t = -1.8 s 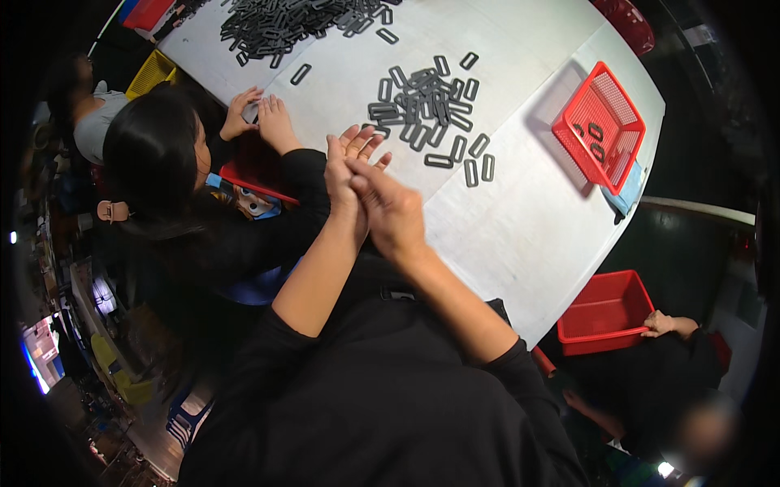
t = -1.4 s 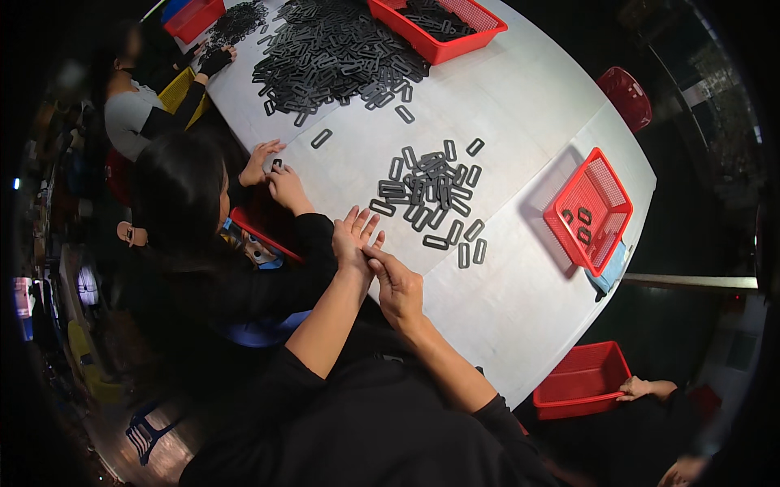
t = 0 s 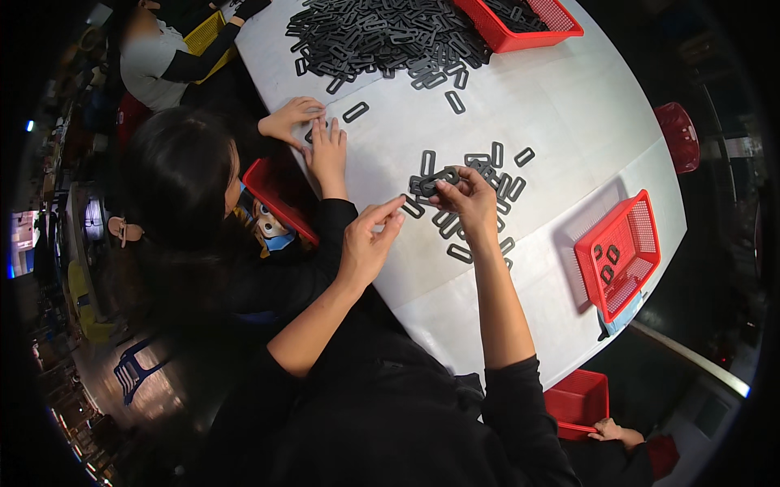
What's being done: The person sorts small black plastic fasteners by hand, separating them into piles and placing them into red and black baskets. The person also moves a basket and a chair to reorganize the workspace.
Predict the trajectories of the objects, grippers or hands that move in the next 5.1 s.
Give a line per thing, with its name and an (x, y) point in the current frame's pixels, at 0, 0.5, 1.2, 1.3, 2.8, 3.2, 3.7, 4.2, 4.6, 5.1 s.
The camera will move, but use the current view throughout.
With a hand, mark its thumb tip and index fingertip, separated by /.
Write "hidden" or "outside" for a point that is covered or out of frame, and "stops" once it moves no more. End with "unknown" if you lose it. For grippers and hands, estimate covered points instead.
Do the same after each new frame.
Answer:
black plastic slotted fastener: (439, 180) (439, 260) (418, 277) (416, 278) (424, 303) (434, 302) (429, 308) (419, 298) (438, 304) (507, 317)
left hand: (401, 219)/(402, 204) (414, 257)/(425, 243) (414, 293)/(412, 293) (415, 293)/(412, 292) (403, 295)/(410, 311) (420, 311)/(417, 316) (416, 313)/(416, 317) (412, 298)/(417, 298) (439, 311)/(446, 303) (503, 297)/(491, 302)
right hand: (442, 179)/(444, 174) (479, 256)/(452, 248) (434, 271)/(432, 267) (431, 267)/(429, 267) (458, 286)/(437, 278) (422, 283)/(423, 279) (458, 246)/(438, 258) (459, 228)/(452, 227) (464, 245)/(448, 248) (533, 314)/(517, 295)

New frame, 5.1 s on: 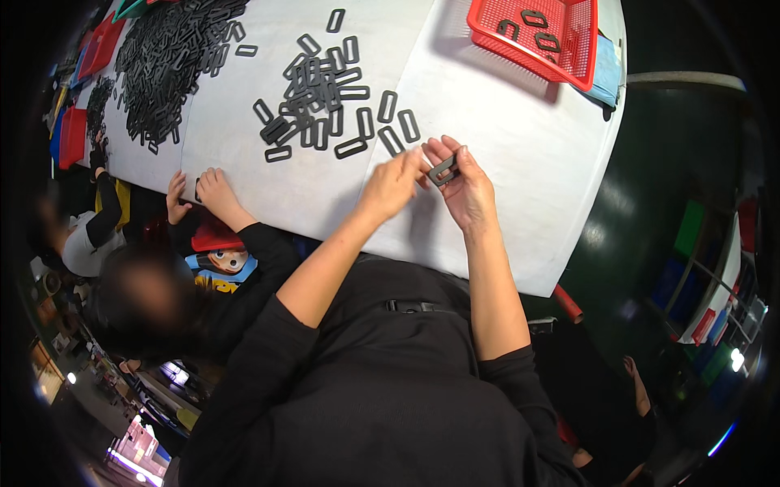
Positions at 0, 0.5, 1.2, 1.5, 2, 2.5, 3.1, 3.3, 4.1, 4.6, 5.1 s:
black plastic slotted fastener: (445, 169) (473, 150) (423, 195) (405, 194) (432, 169) (431, 185) hidden hidden hidden hidden (440, 118)
black plastic slotted fastener: (408, 125) (412, 126) (392, 175) (367, 173) (391, 148) (394, 158) (331, 174) (323, 177) (380, 143) stops
left hand: (419, 153)/(420, 166) (412, 134)/(398, 124) (373, 172)/(385, 180) (346, 170)/(362, 179) (367, 141)/(389, 158) (372, 149)/(390, 166) (296, 111)/(339, 97) (297, 114)/(337, 96) (337, 124)/(384, 123) (368, 150)/(395, 141) (361, 142)/(384, 135)
right hand: (467, 144)/(440, 138) (508, 127)/(467, 120) (419, 147)/(401, 162) (416, 152)/(386, 153) (413, 140)/(412, 138) (423, 139)/(410, 146) (334, 180)/(334, 166) (331, 191)/(329, 178) (396, 134)/(392, 132) (388, 86)/(400, 83) (459, 84)/(445, 74)

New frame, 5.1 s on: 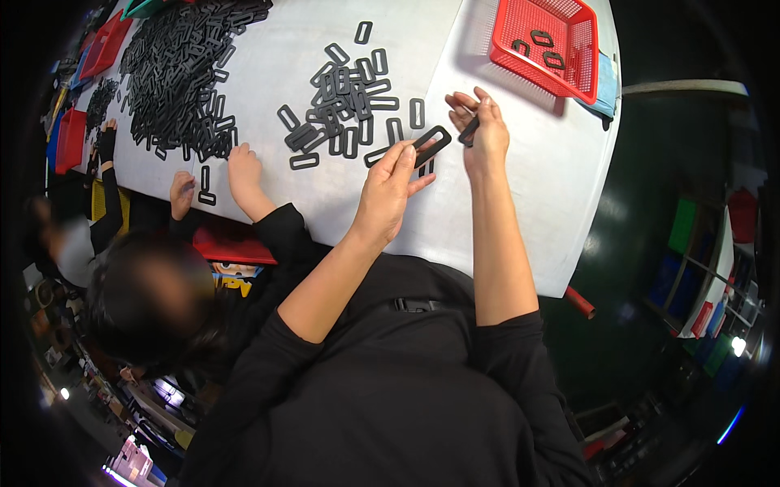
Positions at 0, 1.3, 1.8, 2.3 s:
black plastic slotted fastener: (417, 113) (430, 123) (455, 152) (451, 158)
left hand: (409, 146)/(426, 141) (425, 133)/(416, 121) (453, 149)/(458, 159) (450, 147)/(451, 154)
right hand: (488, 97)/(473, 89) (451, 149)/(443, 149) (476, 103)/(464, 101) (473, 86)/(463, 89)

